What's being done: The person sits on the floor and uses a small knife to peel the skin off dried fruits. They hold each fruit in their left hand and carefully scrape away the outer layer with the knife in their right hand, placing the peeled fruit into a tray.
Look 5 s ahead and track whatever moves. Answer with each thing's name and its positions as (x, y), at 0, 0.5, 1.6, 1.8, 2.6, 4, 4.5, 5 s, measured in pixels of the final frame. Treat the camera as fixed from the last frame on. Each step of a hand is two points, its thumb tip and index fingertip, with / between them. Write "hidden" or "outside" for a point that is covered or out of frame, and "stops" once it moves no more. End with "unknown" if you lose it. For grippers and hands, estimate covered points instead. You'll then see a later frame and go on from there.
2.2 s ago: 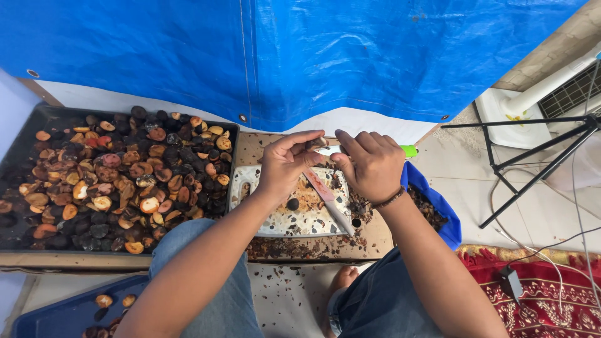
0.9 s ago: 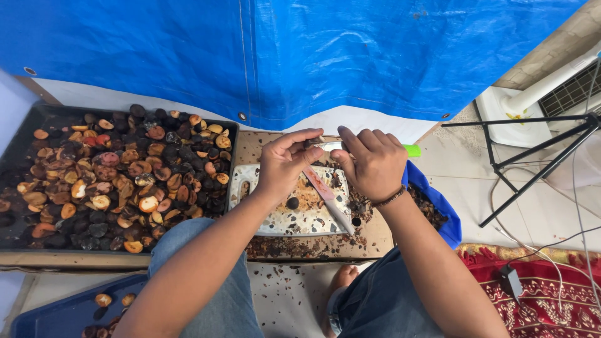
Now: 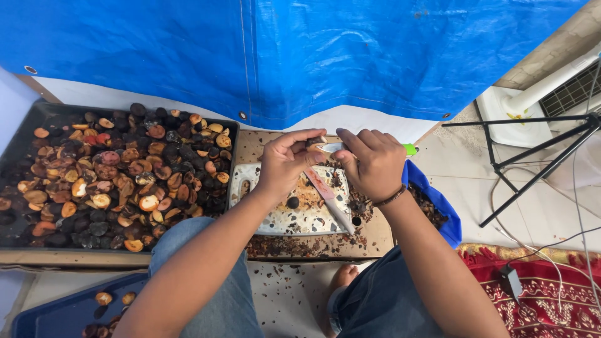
small green-handled knife: (364, 148) (365, 149) (349, 160) (346, 162) hidden (366, 141) (353, 144) (359, 151)
left hand: (329, 157)/(322, 131) (327, 152)/(326, 134) (332, 163)/(321, 127) (332, 161)/(320, 125) (328, 151)/(322, 129) (320, 146)/(324, 127) (315, 142)/(319, 122) (323, 149)/(318, 121)
right hand: (336, 152)/(339, 136) (335, 152)/(338, 136) (328, 148)/(326, 144) (331, 146)/(331, 147) (335, 146)/(333, 146) (352, 138)/(345, 131) (342, 143)/(332, 140) (332, 148)/(331, 136)

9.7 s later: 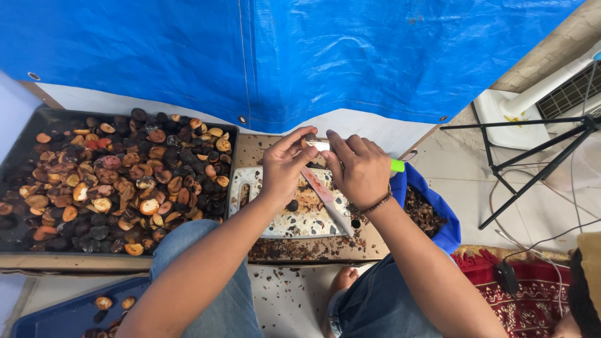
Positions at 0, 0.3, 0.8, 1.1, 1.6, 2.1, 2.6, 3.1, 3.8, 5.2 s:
small brown dried fruit: (309, 141) (309, 140) (308, 141) (308, 141) (308, 142) (307, 141) (308, 143) (307, 144) (308, 145) (324, 152)
left hand: (316, 147)/(310, 125) (317, 151)/(308, 126) (320, 150)/(311, 128) (320, 152)/(310, 129) (319, 149)/(313, 131) (320, 153)/(310, 131) (321, 154)/(310, 131) (322, 151)/(314, 132) (320, 149)/(314, 133) (330, 162)/(328, 139)
right hand: (323, 151)/(328, 135) (322, 152)/(328, 136) (323, 151)/(328, 135) (323, 153)/(327, 137) (322, 151)/(328, 135) (322, 153)/(326, 139) (320, 153)/(324, 139) (321, 152)/(326, 136) (321, 152)/(327, 136) (336, 144)/(335, 150)

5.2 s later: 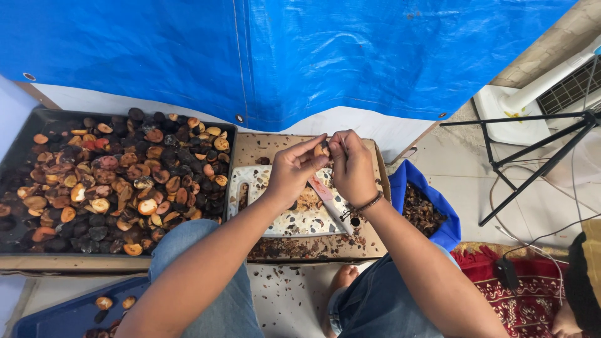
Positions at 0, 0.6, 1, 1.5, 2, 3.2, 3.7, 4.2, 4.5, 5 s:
small brown dried fruit: (321, 150) (325, 146) (315, 146) (321, 148) (324, 147) (317, 142) (316, 143) (315, 142) stops
small green-handled knife: hidden (356, 142) (350, 157) (343, 154) (354, 144) (355, 145) (357, 147) (350, 150) stops
left hand: (328, 161)/(326, 137) (322, 154)/(320, 134) (323, 155)/(316, 134) (327, 158)/(319, 137) (324, 156)/(323, 136) (318, 148)/(312, 126) (316, 148)/(312, 127) (320, 152)/(313, 127) stops
right hand: (334, 142)/(333, 149) (339, 136)/(336, 140) (325, 145)/(323, 142) (332, 147)/(334, 148) (338, 139)/(333, 147) (338, 142)/(326, 140) (333, 143)/(333, 139) (333, 145)/(333, 135) (332, 151)/(325, 138) (326, 153)/(323, 137)

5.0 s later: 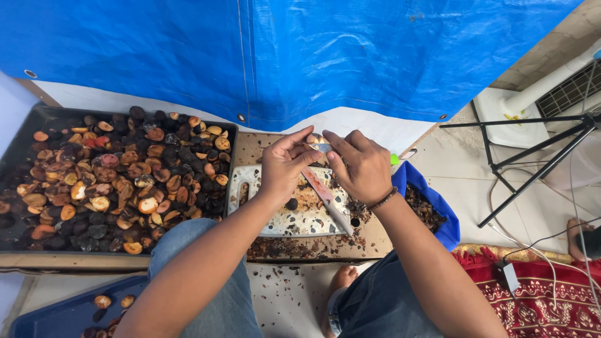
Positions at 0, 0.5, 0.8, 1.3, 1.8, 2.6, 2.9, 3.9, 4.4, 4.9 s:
small brown dried fruit: (314, 140) (312, 140) (312, 139) (309, 139) (308, 140) (307, 139) (308, 139) (317, 146) (322, 150) (323, 145)
right hand: (329, 153)/(325, 137) (329, 153)/(327, 136) (328, 151)/(326, 134) (327, 152)/(325, 133) (327, 152)/(321, 135) (325, 151)/(322, 131) (326, 150)/(323, 129) (327, 150)/(328, 138) (335, 148)/(336, 149) (339, 148)/(340, 145)

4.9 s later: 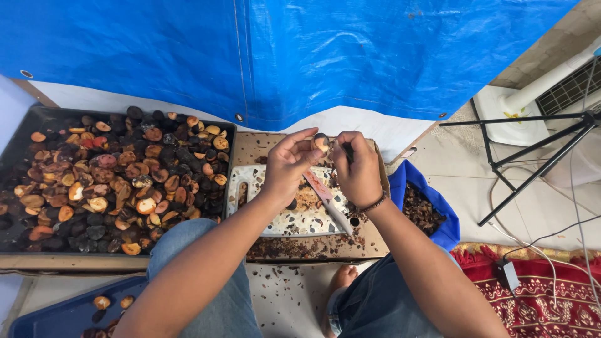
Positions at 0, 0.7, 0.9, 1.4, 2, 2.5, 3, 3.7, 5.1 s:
small green-handled knife: (348, 153) (361, 147) (358, 145) (357, 149) (352, 159) (347, 168) (351, 162) (357, 154) hidden
right hand: (338, 147)/(339, 144) (357, 138)/(341, 136) (344, 137)/(333, 135) (337, 144)/(340, 142) (357, 126)/(351, 158) (344, 138)/(326, 138) (344, 144)/(328, 146) (326, 153)/(329, 145) (326, 152)/(327, 143)

